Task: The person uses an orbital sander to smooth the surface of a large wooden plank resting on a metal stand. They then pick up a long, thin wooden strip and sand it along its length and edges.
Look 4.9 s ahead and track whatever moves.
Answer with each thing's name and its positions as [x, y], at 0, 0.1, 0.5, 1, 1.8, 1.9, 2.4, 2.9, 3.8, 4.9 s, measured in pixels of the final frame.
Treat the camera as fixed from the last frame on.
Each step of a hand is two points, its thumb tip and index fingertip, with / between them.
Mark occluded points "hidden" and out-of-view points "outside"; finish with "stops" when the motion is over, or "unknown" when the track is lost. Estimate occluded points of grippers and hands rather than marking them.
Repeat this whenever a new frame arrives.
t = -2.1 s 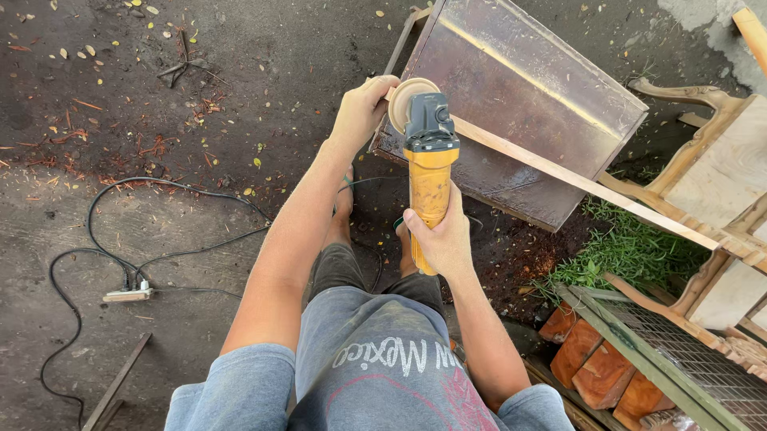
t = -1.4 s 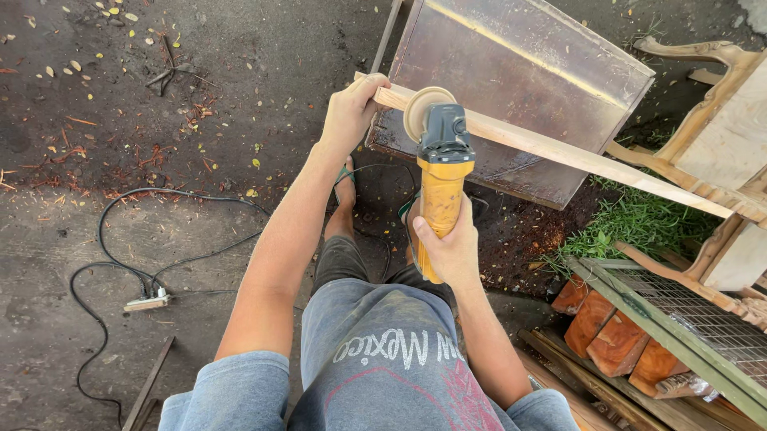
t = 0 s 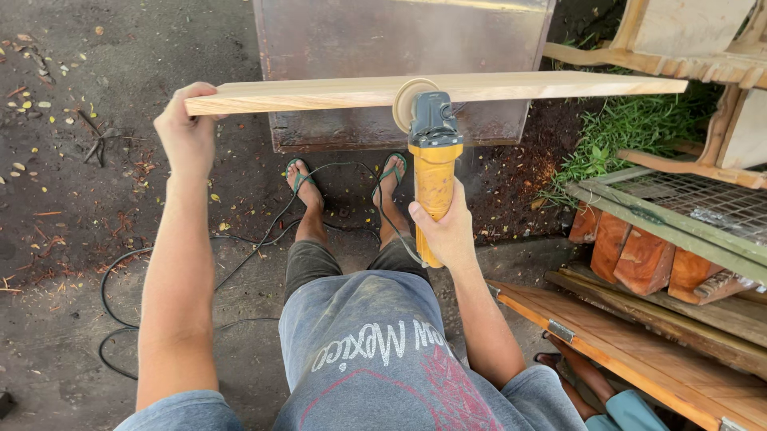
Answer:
yellow angle grinder with sanding disc: [434, 165] [451, 163] [525, 165] [430, 160] [495, 152] [513, 150] [586, 143] [553, 147] [692, 147] [354, 138]
light wooden plank: [443, 89] [426, 89] [433, 93] [447, 85] [439, 87] [442, 88] [455, 89] [447, 95] [443, 101] [457, 75]
left hand: [215, 101]/[212, 90] [215, 100]/[211, 90] [232, 112]/[205, 90] [318, 100]/[317, 91] [318, 109]/[319, 95] [319, 107]/[321, 97] [323, 110]/[330, 99] [332, 114]/[333, 109] [323, 117]/[322, 111] [272, 94]/[261, 78]
right hand: [415, 206]/[440, 174] [430, 204]/[455, 173] [490, 191]/[509, 173] [417, 203]/[442, 165] [479, 186]/[503, 155] [496, 183]/[519, 155] [560, 172]/[578, 153] [548, 186]/[565, 154] [671, 162]/[677, 155] [354, 186]/[367, 137]

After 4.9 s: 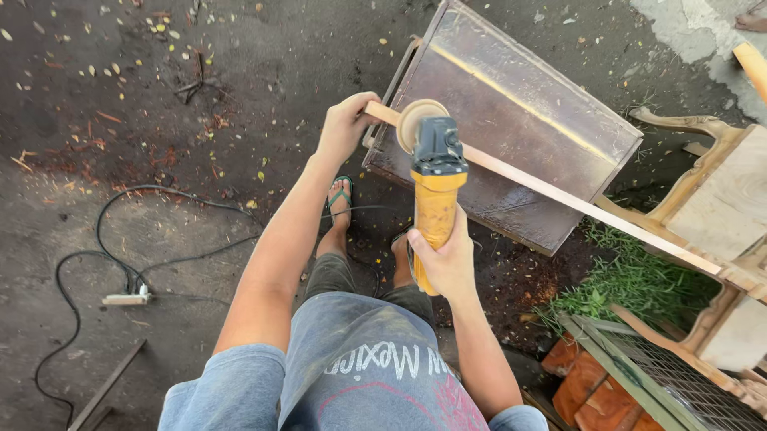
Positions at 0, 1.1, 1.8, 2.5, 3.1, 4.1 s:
yellow angle grinder with sanding disc: [436, 194] [439, 201] [614, 293] [739, 352] [656, 279] [453, 164]
light wooden plank: [539, 187] [546, 181] [538, 186] [492, 178] [573, 183] [576, 171]
left hand: [377, 116]/[376, 100] [374, 109]/[379, 95] [389, 128]/[387, 117] [364, 132]/[362, 120] [400, 118]/[398, 94] [419, 97]/[430, 75]
right hand: [416, 233]/[447, 199] [417, 236]/[452, 207] [589, 312]/[613, 298] [715, 354]/[720, 350] [604, 299]/[638, 286] [430, 204]/[470, 166]

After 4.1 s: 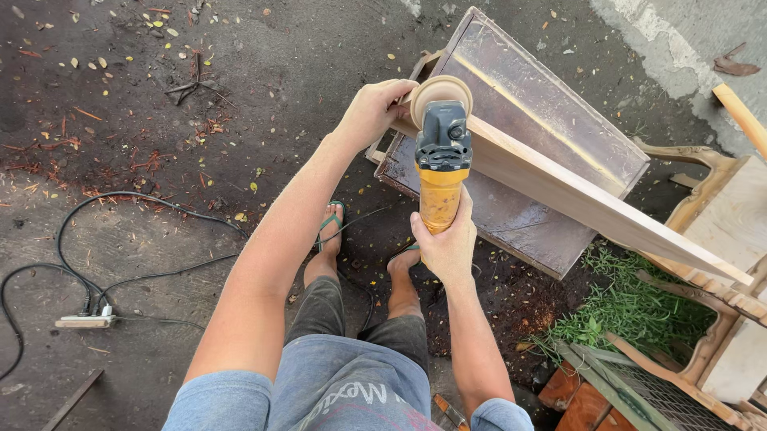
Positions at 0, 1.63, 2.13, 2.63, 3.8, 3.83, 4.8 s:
yellow angle grinder with sanding disc: [441, 176] [688, 337] [736, 373] [680, 338] [409, 206] [409, 206] [478, 245]
light wooden plank: [557, 188] hidden [522, 188] [563, 202] [496, 132] [495, 132] [504, 144]
right hand: [417, 215]/[457, 179] [654, 341]/[675, 338] [698, 366]/[722, 370] [639, 357]/[652, 337] [390, 252]/[418, 213] [389, 251]/[417, 212] [459, 284]/[481, 255]

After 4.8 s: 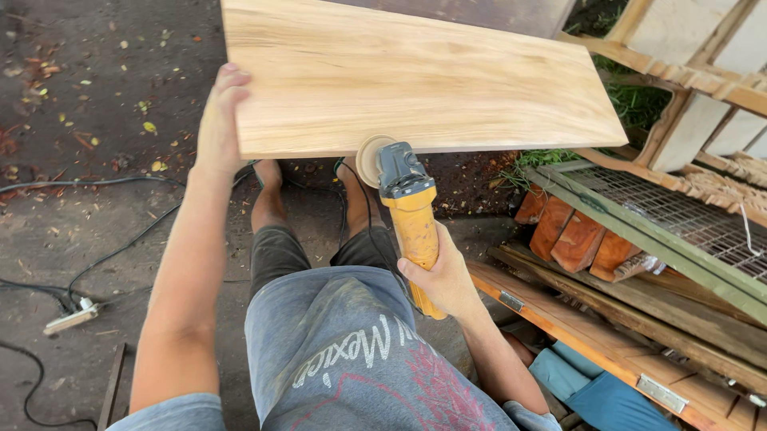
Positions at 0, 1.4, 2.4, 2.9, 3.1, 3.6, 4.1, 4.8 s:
yellow angle grinder with sanding disc: [411, 215] [634, 267] [603, 278] [625, 283] [649, 269] [639, 283] [682, 306] [595, 328]
light wooden plank: [413, 84] [488, 109] [723, 115] outside outside outside [727, 263] [661, 179]
left hand: [259, 114]/[246, 94] [361, 134]/[358, 122] [695, 125]/[708, 102] outside outside [737, 316]/[753, 329] [606, 274]/[639, 315] [538, 189]/[576, 205]
right hand: [402, 262]/[418, 221] [623, 271]/[620, 264] [591, 283]/[588, 275] [614, 285]/[611, 275] [638, 275]/[634, 260] [623, 293]/[621, 275] [644, 318]/[663, 297] [544, 361]/[591, 327]

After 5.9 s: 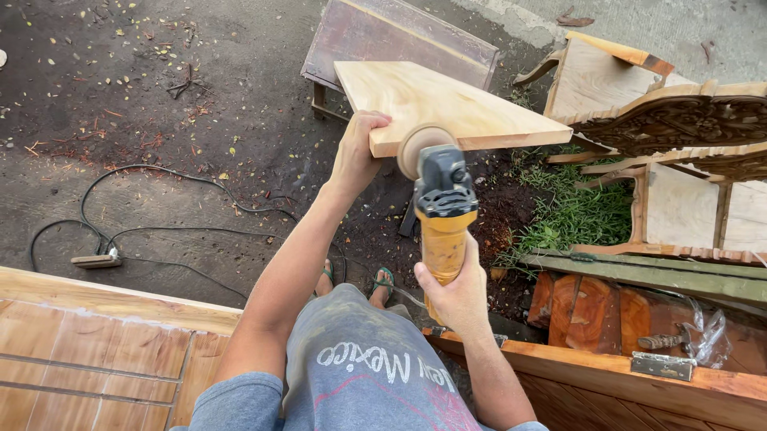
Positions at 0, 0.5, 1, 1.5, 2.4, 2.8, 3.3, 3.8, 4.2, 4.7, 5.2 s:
yellow angle grinder with sanding disc: [445, 224] [426, 221] [486, 221] [544, 218] [547, 223] [531, 222] [559, 222] [428, 204] [407, 202] [519, 202] [633, 209]
light wooden plank: [434, 107] [446, 108] [456, 114] [456, 118] [456, 122] [446, 122] [454, 108] [437, 99] [431, 93] [452, 97] [452, 96]
left hand: [387, 141]/[381, 122] [398, 145]/[386, 124] [390, 149]/[390, 130] [386, 146]/[386, 133] [383, 144]/[384, 135] [382, 140]/[378, 134] [382, 133]/[384, 117] [388, 133]/[378, 109] [392, 131]/[376, 106] [386, 126]/[384, 108] [386, 108]/[385, 94]
right hand: [417, 265]/[448, 225] [411, 272]/[444, 226] [458, 261]/[491, 226] [508, 253]/[536, 225] [525, 257]/[553, 230] [517, 264]/[544, 231] [522, 258]/[545, 234] [408, 253]/[435, 211] [397, 252]/[429, 204] [490, 242]/[519, 213] [588, 233]/[615, 216]

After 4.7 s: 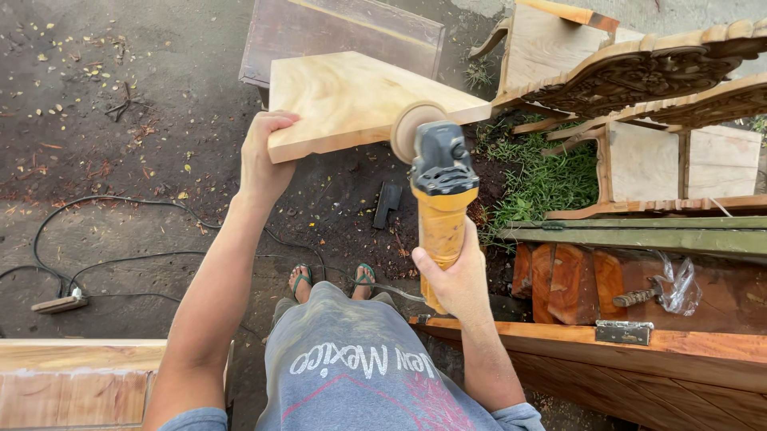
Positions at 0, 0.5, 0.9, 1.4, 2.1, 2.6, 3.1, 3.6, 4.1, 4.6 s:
yellow angle grinder with sanding disc: [442, 204] [556, 194] [464, 183] [356, 154] [362, 154] [508, 144] [531, 220] [446, 313] [383, 327] [449, 303]
light wooden plank: [360, 102] [359, 100] [351, 66] [382, 54] [369, 50] [344, 66] [370, 101] [356, 168] [355, 172] [359, 178]
left hand: [296, 141]/[285, 124] [292, 122]/[283, 109] [272, 83]/[258, 65] [270, 72]/[264, 44] [267, 73]/[249, 49] [265, 79]/[252, 62] [294, 125]/[286, 108] [330, 217]/[316, 202] [322, 221]/[313, 206] [323, 219]/[314, 202]
right hand: [418, 250]/[445, 214] [517, 225]/[542, 203] [424, 227]/[452, 200] [331, 211]/[362, 163] [339, 209]/[377, 162] [471, 183]/[505, 154] [494, 269]/[514, 236] [431, 372]/[444, 327] [373, 385]/[396, 327] [431, 347]/[450, 310]

